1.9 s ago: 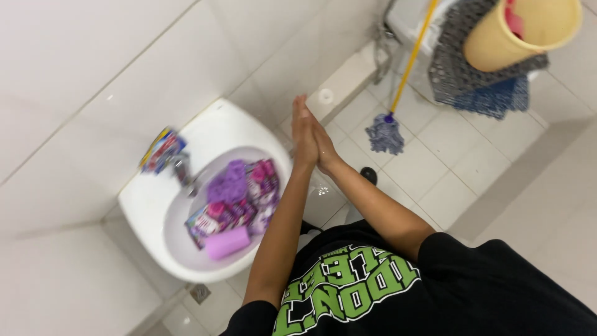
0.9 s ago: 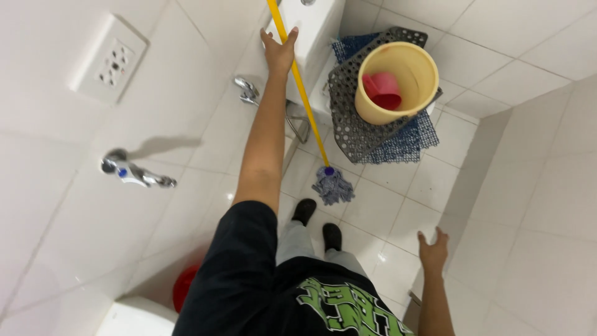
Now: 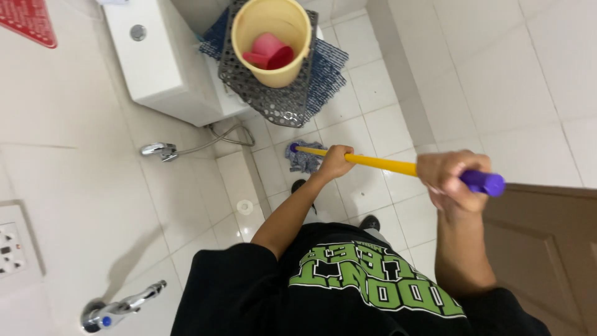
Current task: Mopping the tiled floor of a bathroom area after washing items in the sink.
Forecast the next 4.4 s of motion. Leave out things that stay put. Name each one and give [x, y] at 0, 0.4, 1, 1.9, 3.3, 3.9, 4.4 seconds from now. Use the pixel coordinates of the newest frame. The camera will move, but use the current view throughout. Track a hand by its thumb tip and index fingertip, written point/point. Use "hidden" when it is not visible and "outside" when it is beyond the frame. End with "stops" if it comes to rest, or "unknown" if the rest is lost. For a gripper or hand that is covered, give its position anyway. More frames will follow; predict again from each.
mop with yellow handle: [350, 158] [377, 164] [374, 174] [362, 150] [390, 103] [394, 124] [402, 152]
left hand: [360, 156]/[348, 161] [402, 183]/[400, 183] [400, 229]/[403, 228] [389, 208]/[389, 197] [403, 170]/[407, 161] [407, 194]/[412, 187] [417, 248]/[417, 242]
right hand: [445, 182]/[450, 188] outside [440, 267]/[438, 256] [409, 237]/[411, 231] [406, 177]/[408, 172] [414, 203]/[415, 198] [426, 260]/[426, 253]

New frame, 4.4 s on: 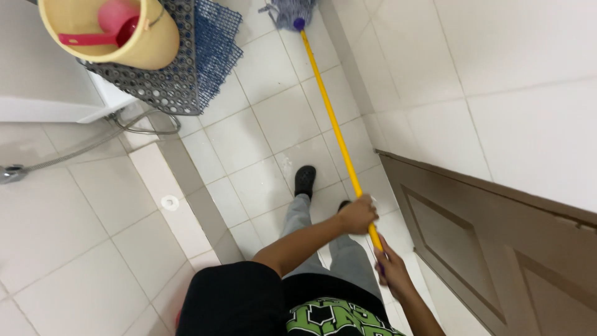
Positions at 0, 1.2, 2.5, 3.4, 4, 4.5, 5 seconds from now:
mop with yellow handle: [332, 117] [279, 145] [261, 201] [249, 150] [250, 81] [311, 88] [321, 100]
left hand: [370, 229]/[369, 222] [339, 220]/[337, 216] [310, 257]/[319, 266] [294, 242]/[301, 237] [301, 165]/[308, 166] [348, 177]/[344, 169] [365, 166]/[362, 166]
right hand: [376, 250]/[378, 236] [348, 244]/[349, 226] [316, 300]/[312, 282] [281, 194]/[285, 182] [280, 129]/[281, 119] [348, 145]/[344, 144] [361, 163]/[355, 155]

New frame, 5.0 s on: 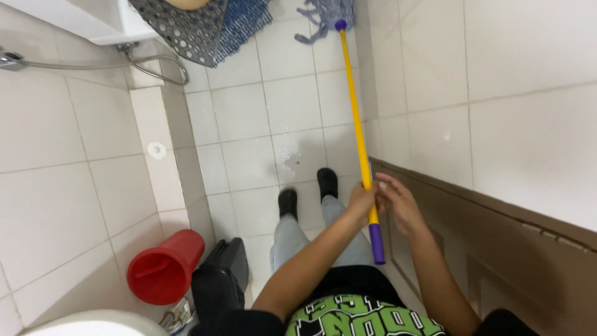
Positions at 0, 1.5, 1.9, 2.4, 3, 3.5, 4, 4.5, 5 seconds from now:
mop with yellow handle: [356, 114] [310, 91] [333, 146] [317, 76] [290, 95] [316, 147] [320, 111] [335, 102] [347, 149]
left hand: [381, 188]/[377, 187] [333, 140]/[335, 148] [362, 219]/[364, 225] [337, 135]/[336, 143] [318, 145]/[317, 151] [347, 219]/[345, 223] [341, 161]/[336, 164] [352, 157]/[345, 159] [368, 225]/[361, 228]
right hand: [383, 185]/[377, 176] [345, 177]/[346, 164] [376, 273]/[378, 253] [344, 171]/[348, 157] [328, 180]/[330, 167] [360, 269]/[364, 252] [348, 202]/[351, 187] [355, 195]/[359, 184] [368, 272]/[373, 258]

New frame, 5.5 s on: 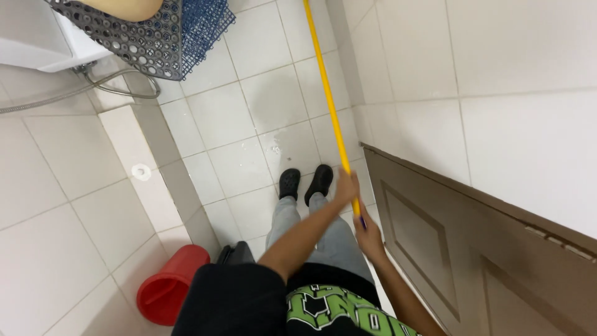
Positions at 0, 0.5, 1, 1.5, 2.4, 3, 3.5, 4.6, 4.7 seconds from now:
mop with yellow handle: [327, 91] [330, 97] [332, 133] [335, 170] [335, 164] [331, 197] [297, 216] [254, 187] [257, 206]
left hand: [355, 170]/[346, 170] [349, 137]/[340, 140] [362, 210]/[354, 212] [369, 261]/[363, 265] [363, 245]/[356, 247] [372, 275]/[366, 277] [345, 294]/[339, 296] [308, 233]/[296, 228] [314, 256]/[298, 247]
right hand: [355, 216]/[361, 199] [350, 182]/[354, 166] [362, 260]/[368, 240] [371, 323]/[379, 305] [364, 297]/[371, 280] [377, 335]/[382, 315] outside [310, 293]/[315, 270] [319, 328]/[322, 302]

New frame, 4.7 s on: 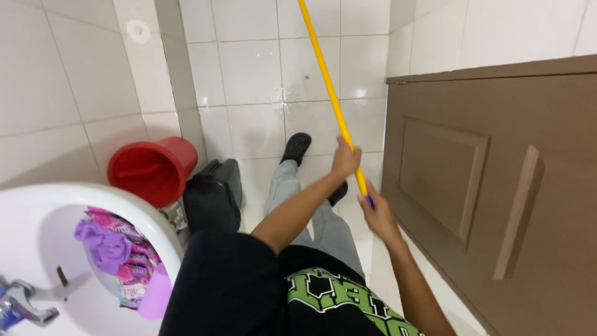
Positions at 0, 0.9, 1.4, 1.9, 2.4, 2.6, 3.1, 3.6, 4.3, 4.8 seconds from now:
mop with yellow handle: [325, 73] [287, 123] [285, 128] [274, 155] [238, 225] [221, 243] [201, 235] [202, 182] [201, 200] [208, 200]
black pedal bin: [213, 198] [213, 198] [213, 198] [213, 198] [213, 198] [213, 198] [213, 198] [213, 198] [196, 189] [229, 203]
left hand: [358, 147]/[342, 137] [345, 196]/[330, 190] [351, 197]/[326, 187] [323, 193]/[302, 185] [282, 263]/[288, 262] [265, 303]/[274, 302] [250, 302]/[261, 306] [219, 269]/[232, 260] [187, 250]/[194, 246] [211, 279]/[216, 277]
right hand: [360, 198]/[366, 179] [356, 249]/[360, 228] [362, 262]/[365, 238] [334, 253]/[335, 233] [269, 255]/[275, 237] [245, 266]/[246, 250] [233, 260]/[235, 252] [236, 214]/[237, 204] [237, 232]/[237, 222] [245, 231]/[245, 224]

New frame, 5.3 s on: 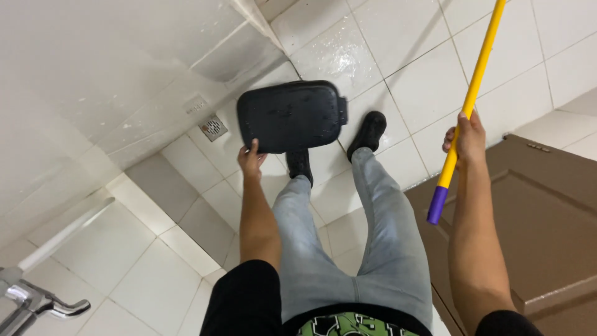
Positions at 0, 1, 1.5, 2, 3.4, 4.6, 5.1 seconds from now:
mop with yellow handle: [485, 54] [425, 69] outside outside outside outside [522, 20]
black pedal bin: [290, 117] [253, 146] stops
left hand: [255, 140]/[253, 142] [384, 146]/[385, 150] [463, 96]/[459, 103] [435, 62]/[433, 81] [439, 87]/[432, 104] [472, 49]/[458, 69] [405, 113]/[390, 129]
right hand: [462, 114]/[459, 109] [402, 160]/[404, 148] [476, 25]/[480, 18] [449, 23]/[457, 15] [438, 72]/[445, 70] [469, 38]/[471, 38] [420, 95]/[423, 96]

